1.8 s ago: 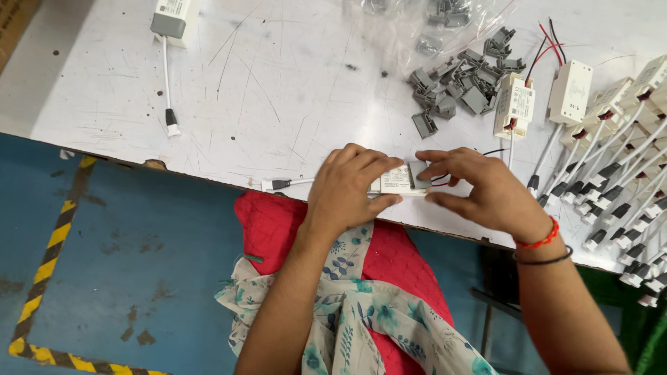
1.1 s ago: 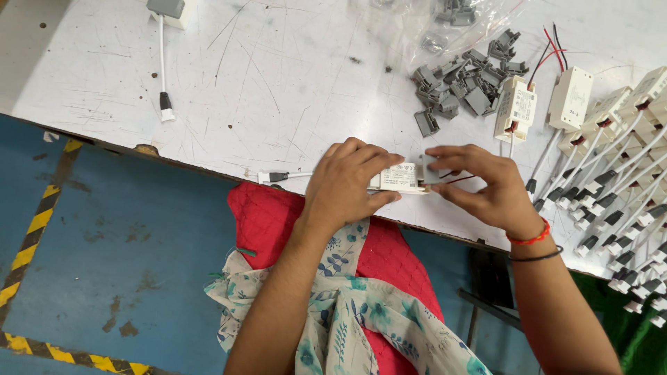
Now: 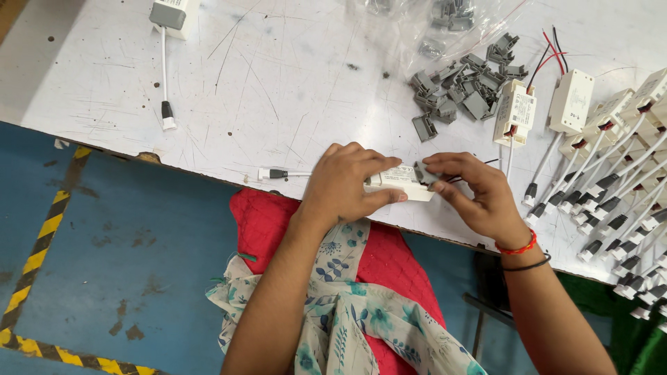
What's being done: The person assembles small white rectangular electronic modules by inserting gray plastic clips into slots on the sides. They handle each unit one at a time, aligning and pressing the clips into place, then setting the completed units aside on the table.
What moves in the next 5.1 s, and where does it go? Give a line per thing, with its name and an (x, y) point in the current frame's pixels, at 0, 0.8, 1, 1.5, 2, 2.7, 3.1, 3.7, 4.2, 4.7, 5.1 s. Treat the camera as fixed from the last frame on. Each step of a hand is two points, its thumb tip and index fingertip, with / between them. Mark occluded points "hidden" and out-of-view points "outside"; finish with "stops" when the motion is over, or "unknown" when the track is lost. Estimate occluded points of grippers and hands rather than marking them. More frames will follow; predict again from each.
white module with cable: (399, 182) (405, 185) (405, 188) (403, 193) (407, 210) (409, 206) (418, 182) (422, 178) (422, 178) (422, 185) (419, 180)
gray plastic clip: (425, 172) (427, 179) (425, 185) (423, 195) (423, 220) (421, 217) (444, 178) (449, 171) (449, 171) (452, 173) (455, 176)
gray plastic clip: hidden hidden hidden hidden hidden hidden hidden (438, 175) (412, 209) (396, 186) (404, 182)
left hand: (405, 198)/(400, 162) (424, 200)/(420, 168) (424, 201)/(418, 172) (398, 207)/(409, 180) (418, 225)/(418, 193) (426, 215)/(419, 188) (382, 201)/(374, 180) (415, 194)/(405, 161) (414, 220)/(404, 187) (379, 187)/(377, 184) (403, 178)/(396, 166)
right hand: (437, 187)/(431, 167) (426, 199)/(430, 170) (424, 202)/(426, 175) (461, 215)/(469, 190) (432, 225)/(432, 196) (434, 220)/(429, 196) (474, 152)/(470, 136) (451, 197)/(447, 186) (416, 230)/(419, 203) (407, 209)/(404, 181) (412, 206)/(405, 181)

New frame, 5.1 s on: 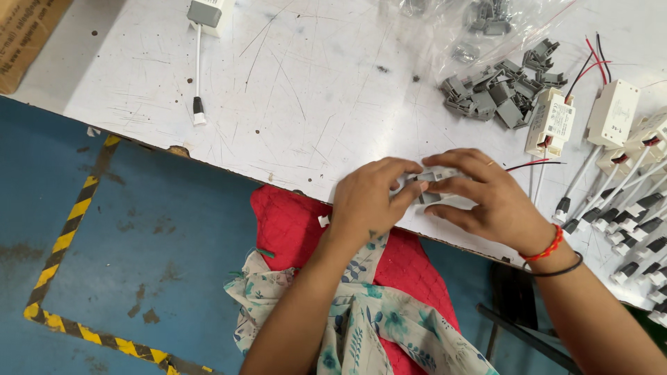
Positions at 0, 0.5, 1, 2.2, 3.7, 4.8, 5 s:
white module with cable: (443, 187) (456, 191) (453, 195) (450, 201) (459, 190) (443, 212) (443, 211)
gray plastic clip: (426, 187) (432, 187) (432, 188) (439, 191) (441, 186) (433, 213) (435, 211)
left hand: (425, 184)/(418, 171) (427, 193)/(411, 181) (415, 198)/(415, 181) (427, 211)/(423, 180) (440, 209)/(412, 180) (416, 229)/(410, 207) (416, 232)/(410, 212)
right hand: (433, 212)/(427, 187) (449, 242)/(427, 201) (432, 254)/(425, 204) (443, 217)/(439, 186) (444, 202)/(447, 180) (424, 233)/(424, 205) (423, 237)/(424, 209)

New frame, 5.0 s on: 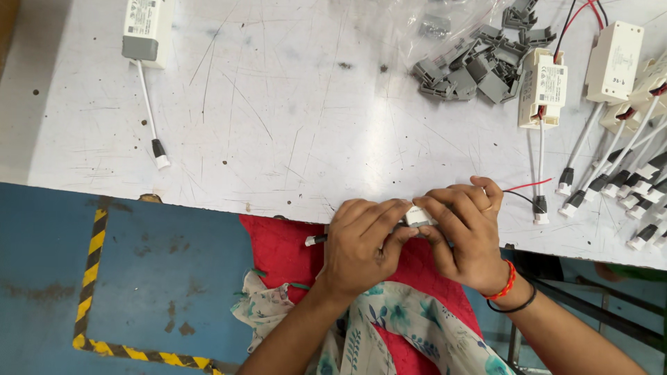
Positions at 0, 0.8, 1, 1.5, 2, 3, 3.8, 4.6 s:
white module with cable: (430, 216) outside stops
gray plastic clip: (419, 224) (176, 23) stops
white module with cable: (543, 89) (543, 89) (545, 112) (428, 177) stops
gray plastic clip: hidden hidden hidden hidden (545, 98) (477, 163) (459, 156) (459, 163)
left hand: (415, 225)/(406, 205) (134, 48)/(106, 39) (252, 112)/(234, 88) (410, 203)/(404, 147) (407, 193)/(412, 151) (405, 186)/(411, 144) (402, 188)/(415, 149) (404, 188)/(418, 148)
right hand: (425, 226)/(421, 198) (504, 134)/(529, 101) (504, 161)/(535, 132) (497, 146)/(500, 120) (526, 111)/(540, 79) (522, 155)/(522, 127) (462, 178)/(464, 158) (467, 186)/(467, 175)

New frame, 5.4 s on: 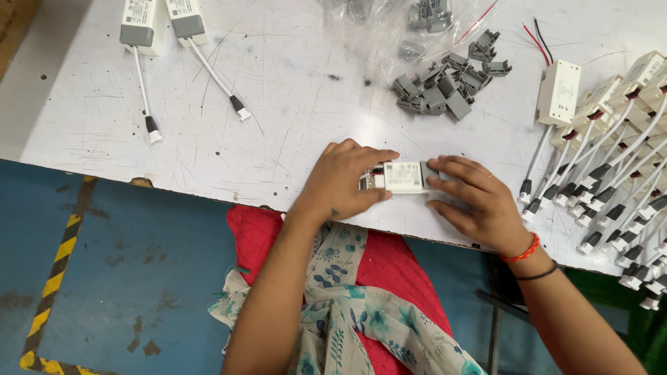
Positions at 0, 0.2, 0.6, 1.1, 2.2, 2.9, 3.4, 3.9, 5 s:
white module with cable: (402, 177) (404, 179) (408, 181) (398, 187) (406, 211) (432, 179) (436, 180) (436, 180) (428, 177)
gray plastic clip: (429, 175) (428, 172) (429, 173) (420, 187) (422, 219) (459, 174) (465, 178) (465, 178) hidden
gray plastic clip: hidden hidden hidden hidden hidden (483, 104) (416, 160) (426, 170) (419, 177)
left hand: (387, 197)/(396, 159) (389, 189)/(397, 163) (423, 197)/(423, 164) (406, 209)/(404, 170) (421, 224)/(416, 197) (401, 196)/(398, 172) (417, 174)/(413, 151) (397, 172)/(393, 162) (392, 182)/(392, 178)
right hand: (433, 207)/(431, 180) (430, 200)/(433, 167) (423, 195)/(435, 168) (422, 207)/(425, 187) (429, 225)/(427, 202) (484, 113)/(488, 90) (435, 185)/(423, 166) (434, 188)/(426, 159) (497, 125)/(445, 94)

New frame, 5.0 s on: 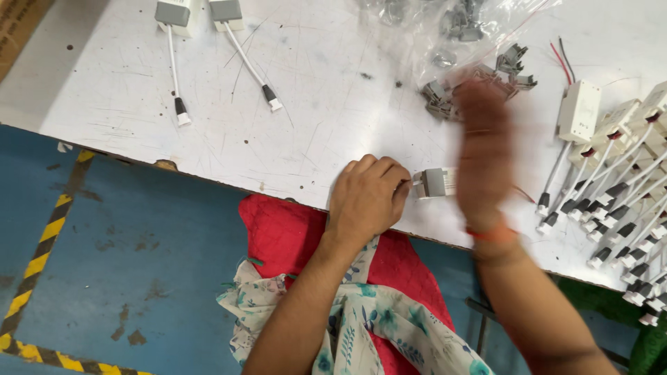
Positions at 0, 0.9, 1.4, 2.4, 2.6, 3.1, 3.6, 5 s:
white module with cable: (446, 182) (451, 178) (435, 200) (430, 206) (432, 204) (423, 171) (410, 164) (224, 24)
gray plastic clip: (434, 182) (429, 178) (415, 207) (419, 194) (421, 192) hidden hidden (197, 29)
white module with cable: (579, 111) (579, 111) (579, 111) (579, 111) (579, 111) (579, 111) (579, 111) (538, 117)
left hand: (406, 185)/(406, 181) (410, 181)/(402, 176) (412, 213)/(408, 187) (405, 210)/(410, 178) (407, 206)/(405, 180) (397, 188)/(382, 183) (397, 179)/(386, 160) unknown
right hand: (527, 136)/(476, 101) (436, 187)/(435, 152) (421, 217)/(424, 183) (415, 171)/(411, 183) (422, 176)/(424, 176) (372, 147)/(391, 146) (392, 136)/(404, 143) (470, 140)/(497, 122)

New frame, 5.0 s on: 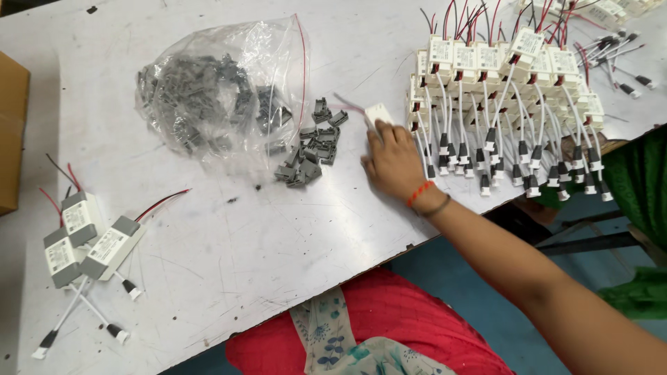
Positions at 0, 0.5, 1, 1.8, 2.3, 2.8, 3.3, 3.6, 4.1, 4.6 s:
white module with cable: (380, 120) (359, 189) (353, 198) (353, 195) (312, 225) (317, 220) (310, 214) stops
white module with cable: (523, 51) (523, 51) (523, 51) (403, 191) (354, 213) (354, 213) (357, 208) (346, 239) stops
gray plastic clip: (339, 119) (339, 119) (339, 119) (339, 119) (339, 119) (370, 117) (398, 180) (384, 218) (365, 218) (389, 290)
right hand: (367, 158)/(373, 133) (377, 193)/(378, 182) (511, 83)/(521, 84) (390, 230)/(387, 225) (380, 177)/(373, 165) (373, 125)/(366, 100) (415, 179)/(403, 166) (407, 230)/(398, 217) (385, 233)/(377, 219) (387, 220)/(375, 216)

